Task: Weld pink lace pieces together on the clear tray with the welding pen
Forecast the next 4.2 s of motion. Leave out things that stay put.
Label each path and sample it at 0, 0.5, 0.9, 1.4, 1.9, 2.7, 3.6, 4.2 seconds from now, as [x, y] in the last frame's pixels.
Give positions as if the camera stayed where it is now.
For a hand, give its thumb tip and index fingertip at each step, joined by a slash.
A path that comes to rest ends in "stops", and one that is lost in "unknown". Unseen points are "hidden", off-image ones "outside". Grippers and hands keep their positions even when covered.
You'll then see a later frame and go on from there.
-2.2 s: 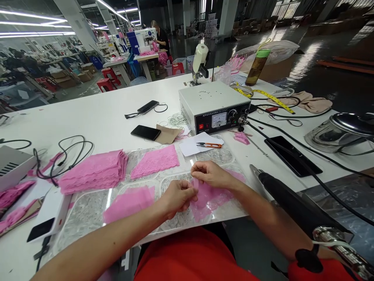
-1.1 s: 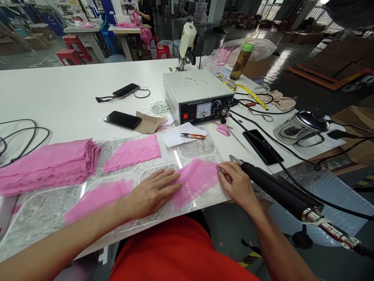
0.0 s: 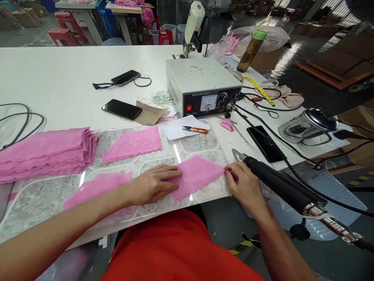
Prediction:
black welding pen: [283, 190] [283, 190] [283, 190] [283, 190] [301, 189] [335, 187] [322, 185] [320, 184]
left hand: [171, 189]/[178, 189] [179, 196]/[189, 183] [200, 190]/[212, 177] [201, 190]/[212, 171] [201, 190]/[213, 174] [204, 192]/[213, 175] stops

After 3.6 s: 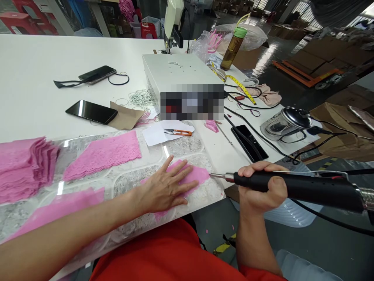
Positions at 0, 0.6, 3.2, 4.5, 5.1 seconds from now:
black welding pen: [301, 188] [299, 188] [257, 195] [220, 218] [154, 239]
pink lace piece: [61, 207] [61, 207] [61, 207] [61, 207] [81, 222]
left hand: [189, 203]/[198, 183] [188, 203]/[198, 182] [155, 224]/[170, 211] [153, 236]/[167, 206] [77, 261]/[90, 239]
right hand: [270, 177]/[267, 171] [271, 176]/[266, 170] [266, 198]/[258, 183] [203, 238]/[196, 220] [115, 270]/[108, 241]

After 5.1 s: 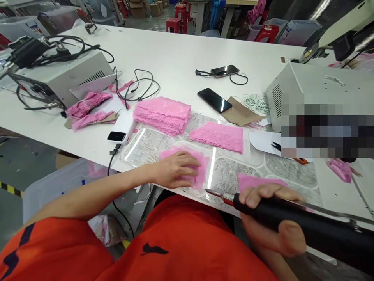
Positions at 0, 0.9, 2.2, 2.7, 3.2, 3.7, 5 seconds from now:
black welding pen: [304, 225] [297, 194] [283, 175] [283, 172] [284, 173] [282, 173] [292, 205]
left hand: [193, 186]/[197, 179] [187, 175]/[195, 167] [208, 175]/[204, 178] [182, 169]/[182, 171] [189, 175]/[196, 176] [192, 178]/[202, 174] [191, 178]/[203, 177]
right hand: [286, 220]/[279, 197] [255, 173]/[263, 162] [242, 155]/[254, 148] [244, 154]/[254, 148] [245, 154]/[255, 148] [245, 154]/[255, 148] [263, 193]/[260, 182]

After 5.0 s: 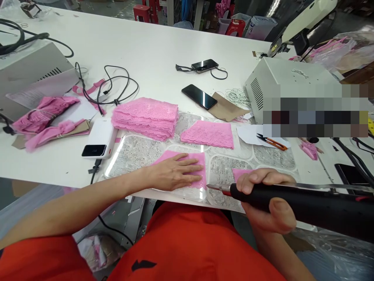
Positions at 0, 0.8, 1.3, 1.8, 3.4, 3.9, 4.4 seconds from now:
black welding pen: [304, 207] [301, 206] [278, 186] [254, 178] hidden hidden [262, 178]
left hand: [190, 184]/[201, 180] [190, 185]/[200, 181] [174, 174]/[180, 172] [160, 182]/[167, 184] [171, 175]/[175, 176] [162, 178]/[163, 182] [178, 168]/[181, 168]
right hand: [273, 197]/[266, 184] [266, 197]/[259, 185] [245, 176]/[244, 167] [255, 178]/[257, 169] unknown

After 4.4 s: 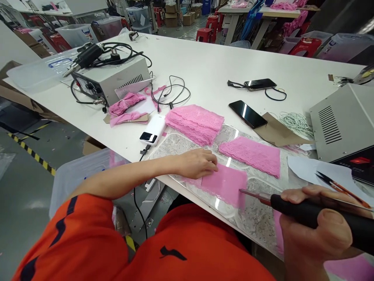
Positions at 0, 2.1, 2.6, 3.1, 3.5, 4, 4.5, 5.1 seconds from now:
black welding pen: [324, 219] hidden hidden [298, 215] [258, 189] [233, 180] [232, 179] [282, 161]
pink lace piece: [221, 183] [212, 178] stops
left hand: [212, 173]/[214, 174] [187, 174]/[197, 173] [184, 170]/[192, 172] [187, 172]/[192, 169] [187, 172]/[193, 168] [187, 173]/[193, 169] [187, 174]/[193, 169] [194, 177]/[202, 173]

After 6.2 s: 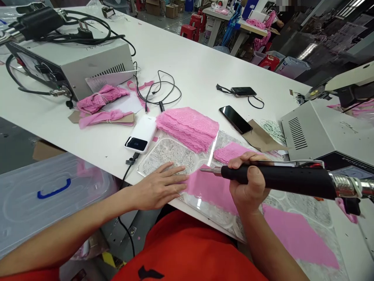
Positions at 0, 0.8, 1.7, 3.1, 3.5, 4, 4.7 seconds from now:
black welding pen: [285, 179] [278, 183] [258, 189] [310, 188] [325, 192] [327, 194] [366, 210]
left hand: [178, 195]/[189, 188] [173, 198]/[185, 193] [170, 205]/[181, 199] [192, 194]/[201, 182] [191, 193]/[201, 181] [190, 193]/[200, 182] [189, 189]/[202, 181]
right hand: [249, 167]/[252, 163] [242, 171]/[244, 166] [224, 177]/[226, 172] [267, 170]/[271, 167] [279, 174]/[284, 170] [280, 175]/[284, 173] [309, 185]/[313, 183]

